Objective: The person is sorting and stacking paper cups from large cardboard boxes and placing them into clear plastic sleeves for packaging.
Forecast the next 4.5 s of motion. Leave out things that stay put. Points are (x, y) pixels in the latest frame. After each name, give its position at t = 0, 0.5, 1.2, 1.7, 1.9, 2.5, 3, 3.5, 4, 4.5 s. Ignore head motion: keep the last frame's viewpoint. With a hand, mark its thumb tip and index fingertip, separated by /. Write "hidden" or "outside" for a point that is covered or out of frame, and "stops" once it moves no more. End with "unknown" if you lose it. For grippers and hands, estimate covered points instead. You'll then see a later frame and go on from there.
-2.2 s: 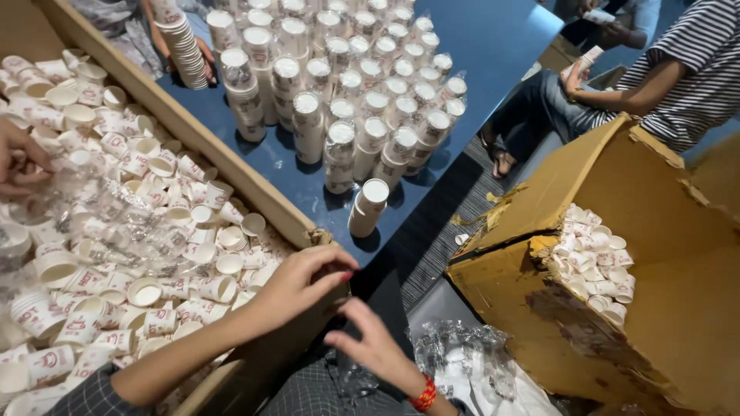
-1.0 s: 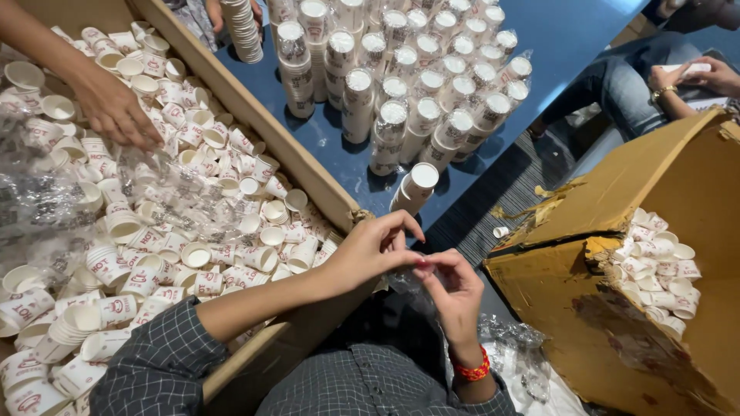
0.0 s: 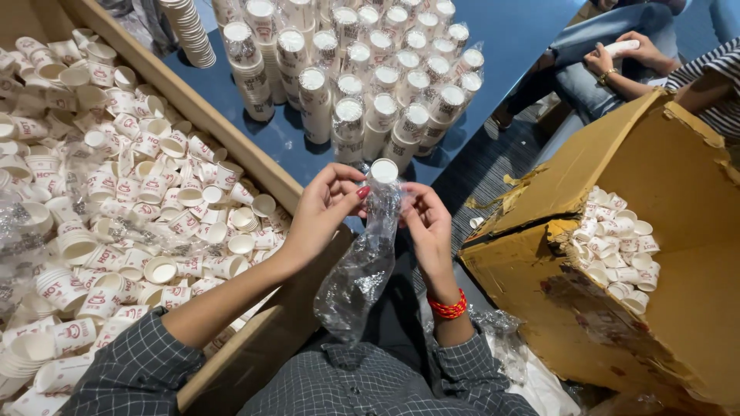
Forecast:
tall stack of paper cups: (380, 185) (380, 185) (415, 207) (350, 276) (366, 265) (382, 331) (397, 315) (355, 315) (349, 307) (345, 303)
clear plastic sleeve: (358, 266) (401, 143) (432, 223) (352, 275) (370, 264) (391, 317) (402, 303) (364, 304) (353, 303) (348, 300)
left hand: (361, 192)/(361, 182) (359, 171)/(351, 174) (378, 186)/(373, 182) (368, 219)/(367, 213) (375, 238)/(377, 232) (392, 292)/(400, 265) (373, 334)/(386, 254) (376, 328)/(398, 257) (381, 309)/(383, 279) (376, 296)/(380, 252)
right hand: (404, 203)/(401, 196) (407, 184)/(403, 185) (403, 207)/(406, 197) (366, 282)/(363, 254) (366, 291)/(366, 271) (409, 314)/(412, 310) (408, 307)/(406, 304) (405, 281)/(411, 276) (392, 267)/(401, 263) (381, 276)/(373, 257)

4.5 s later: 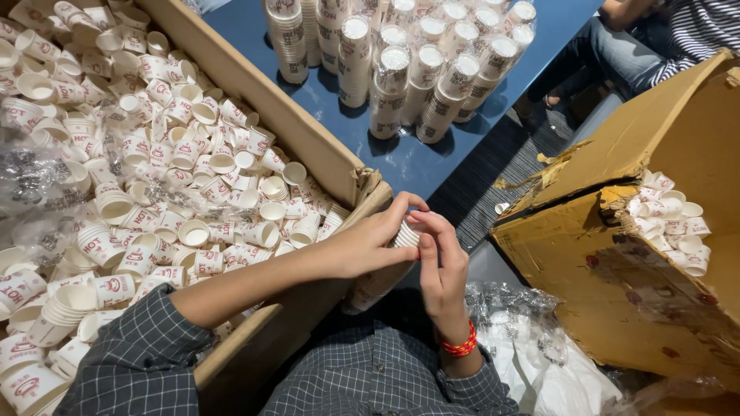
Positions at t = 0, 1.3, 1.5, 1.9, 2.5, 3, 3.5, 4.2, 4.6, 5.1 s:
tall stack of paper cups: (384, 263) (419, 127) stops
clear plastic sleeve: (384, 263) (419, 127) stops
few nested paper cups: hidden hidden hidden hidden hidden (279, 241) (268, 192) (279, 211) (284, 218) (238, 134)
left hand: (419, 253)/(421, 211) (419, 223)/(404, 161) (398, 203)/(395, 151) (222, 221)/(206, 189) (214, 240)/(175, 187) (291, 252)/(291, 199) (269, 215)/(270, 157) (261, 169)/(268, 155) (293, 239)/(291, 207) (257, 138)/(260, 142)
right hand: (425, 232)/(416, 214) (393, 151)/(426, 134) (395, 157)/(434, 133) (416, 228)/(429, 218) (403, 233)/(416, 225) (404, 234)/(416, 224) (404, 234)/(417, 225) (406, 243)/(422, 229) (404, 246)/(419, 230) (427, 239)/(439, 224)

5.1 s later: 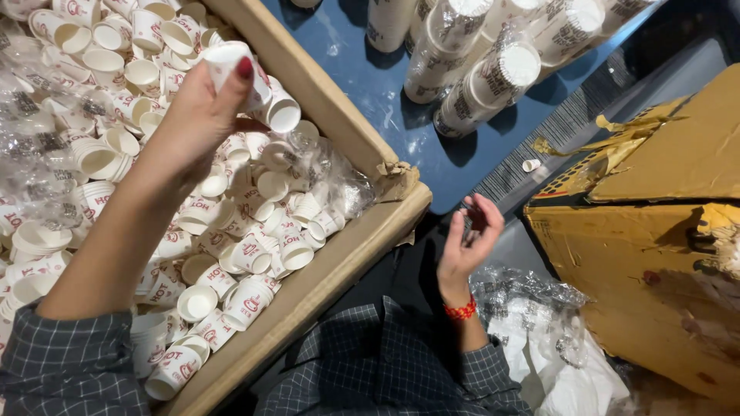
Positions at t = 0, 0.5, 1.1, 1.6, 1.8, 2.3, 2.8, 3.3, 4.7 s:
few nested paper cups: (235, 74) (391, 272) (413, 270) (455, 177) (451, 177) (451, 177) (451, 177) hidden hidden
white paper cup: (277, 109) (450, 269) (442, 179) (442, 179) (442, 179) (442, 179) (442, 179) hidden hidden
short stack of paper cups: hidden hidden hidden hidden hidden (262, 138) (445, 275) (444, 153) (439, 161)
left hand: (261, 79)/(265, 78) (407, 286)/(418, 262) (419, 299)/(425, 238) (378, 252)/(418, 230) (315, 134)/(316, 114) (290, 169)/(275, 162) (439, 272)/(439, 246) (313, 176)/(311, 155) (299, 201)/(295, 191)
right hand: (455, 214)/(473, 198) (407, 275)/(464, 263) (418, 311)/(448, 241) (433, 179)/(461, 172) (428, 186)/(466, 167) (513, 210)/(540, 198) (414, 292)/(462, 258) (417, 152)/(445, 135) (414, 161)/(441, 143)

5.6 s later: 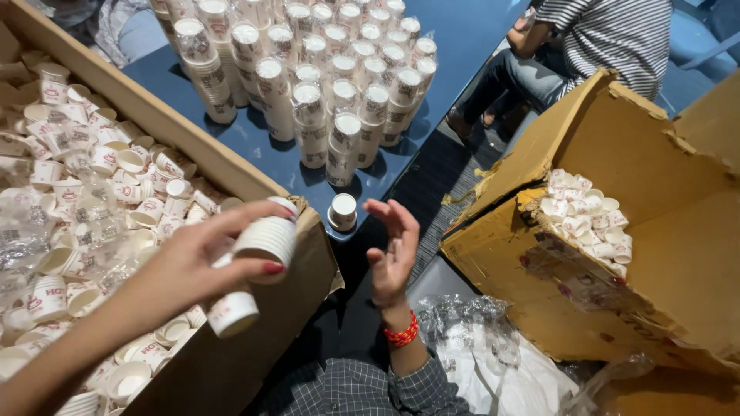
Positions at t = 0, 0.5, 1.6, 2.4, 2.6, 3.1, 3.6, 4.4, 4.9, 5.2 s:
stack of nested paper cups: (266, 238) (324, 262) (399, 228) (351, 193) (351, 193) (351, 193) (351, 193) (351, 193) (351, 193) hidden
small bunch of paper cups: (231, 310) (267, 327) (305, 262) (311, 257) (316, 270) (346, 264) (339, 257) (375, 201) (359, 187) (355, 190)
left hand: (273, 262)/(277, 210) (294, 272)/(304, 251) (293, 232)/(321, 253) (303, 231)/(323, 231) (310, 241)/(326, 238) (330, 247)/(339, 249) (327, 274)/(340, 229) (303, 234)/(289, 179) (238, 277)/(227, 263) (241, 294)/(233, 262)
right hand: (367, 253)/(391, 200) (312, 294)/(338, 241) (371, 238)/(406, 211) (344, 222)/(374, 185) (297, 282)/(311, 242) (353, 286)/(380, 250) (343, 270)/(355, 235) (349, 206)/(379, 178) (337, 188)/(362, 173) (335, 195)/(356, 184)

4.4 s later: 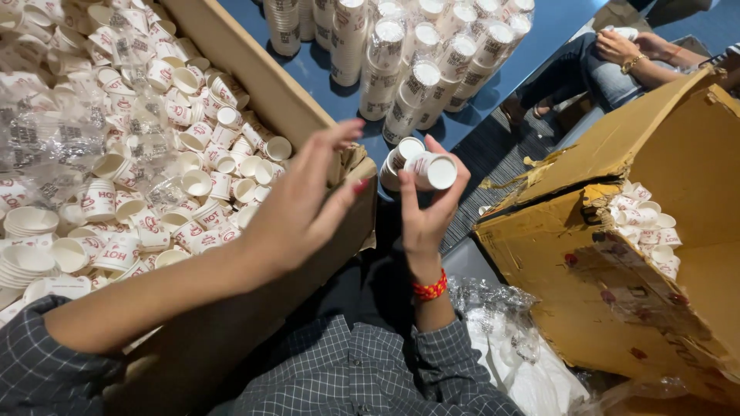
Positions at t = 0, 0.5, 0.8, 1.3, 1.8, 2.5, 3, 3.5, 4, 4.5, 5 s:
small bunch of paper cups: (432, 171) (412, 154) (405, 157) (406, 154) (406, 154) (406, 154) (406, 154) (406, 154) hidden hidden hidden
handful of paper cups: hidden hidden hidden hidden hidden (252, 128) (301, 175) (305, 176) (320, 181) (317, 182) (326, 189)
white paper cup: hidden hidden hidden hidden hidden (261, 205) (323, 241) (428, 155) (402, 145) (402, 145) hidden
white paper cup: hidden hidden hidden hidden hidden (304, 169) (360, 205) (471, 141) (458, 137) (429, 138) (407, 141)
white paper cup: hidden hidden hidden hidden hidden (265, 160) (328, 198) (330, 196) (342, 202) (339, 204) (346, 212)
left hand: (358, 189)/(356, 127) (261, 226)/(251, 210) (260, 243)/(257, 211) (257, 241)/(269, 205) (256, 238)/(281, 201) (250, 130)/(276, 136) (301, 184)/(315, 180) (304, 177)/(313, 164) (315, 185)/(317, 167) (313, 183)/(316, 163) (325, 196)/(320, 159)
right hand: (401, 171)/(440, 148) (387, 152)/(416, 141) (382, 159)/(405, 153) (419, 175)/(444, 155) (469, 197)/(471, 172) (329, 246)/(378, 186) (299, 243)/(332, 214) (412, 154)/(453, 138) (416, 152)/(445, 125) (385, 171)/(413, 135) (369, 239)/(389, 193)

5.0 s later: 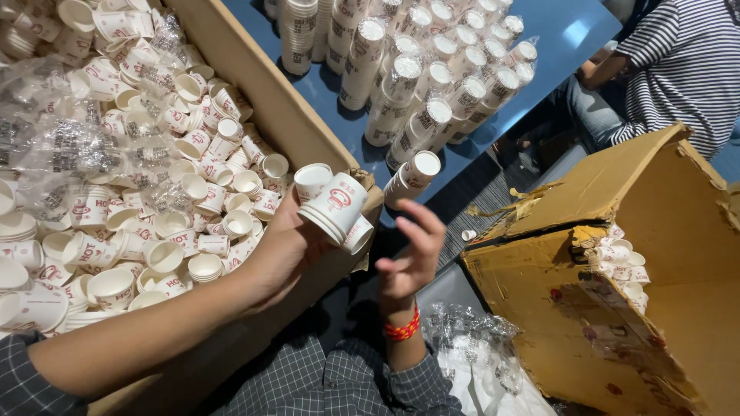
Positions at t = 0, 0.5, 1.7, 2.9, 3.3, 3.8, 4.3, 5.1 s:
handful of paper cups: (332, 206) (349, 220) (358, 226) (441, 150) stops
white paper cup: (356, 233) (417, 226) (431, 152) hidden hidden hidden hidden hidden
clear plastic sleeve: hidden hidden hidden hidden hidden (473, 312) (511, 334) (565, 415)
left hand: (335, 215)/(331, 177) (341, 222)/(340, 186) (357, 235)/(365, 214) (359, 237)/(372, 230) (290, 184)/(281, 154) (314, 199)/(313, 174) (287, 234)/(292, 213) (296, 224)/(302, 223)
right hand: (378, 262)/(400, 218) (423, 246)/(441, 207) (341, 271)/(364, 222) (472, 245)/(478, 238) (481, 367)/(492, 373) (434, 312)/(473, 279) (503, 338)/(503, 323) (590, 390)/(617, 384)

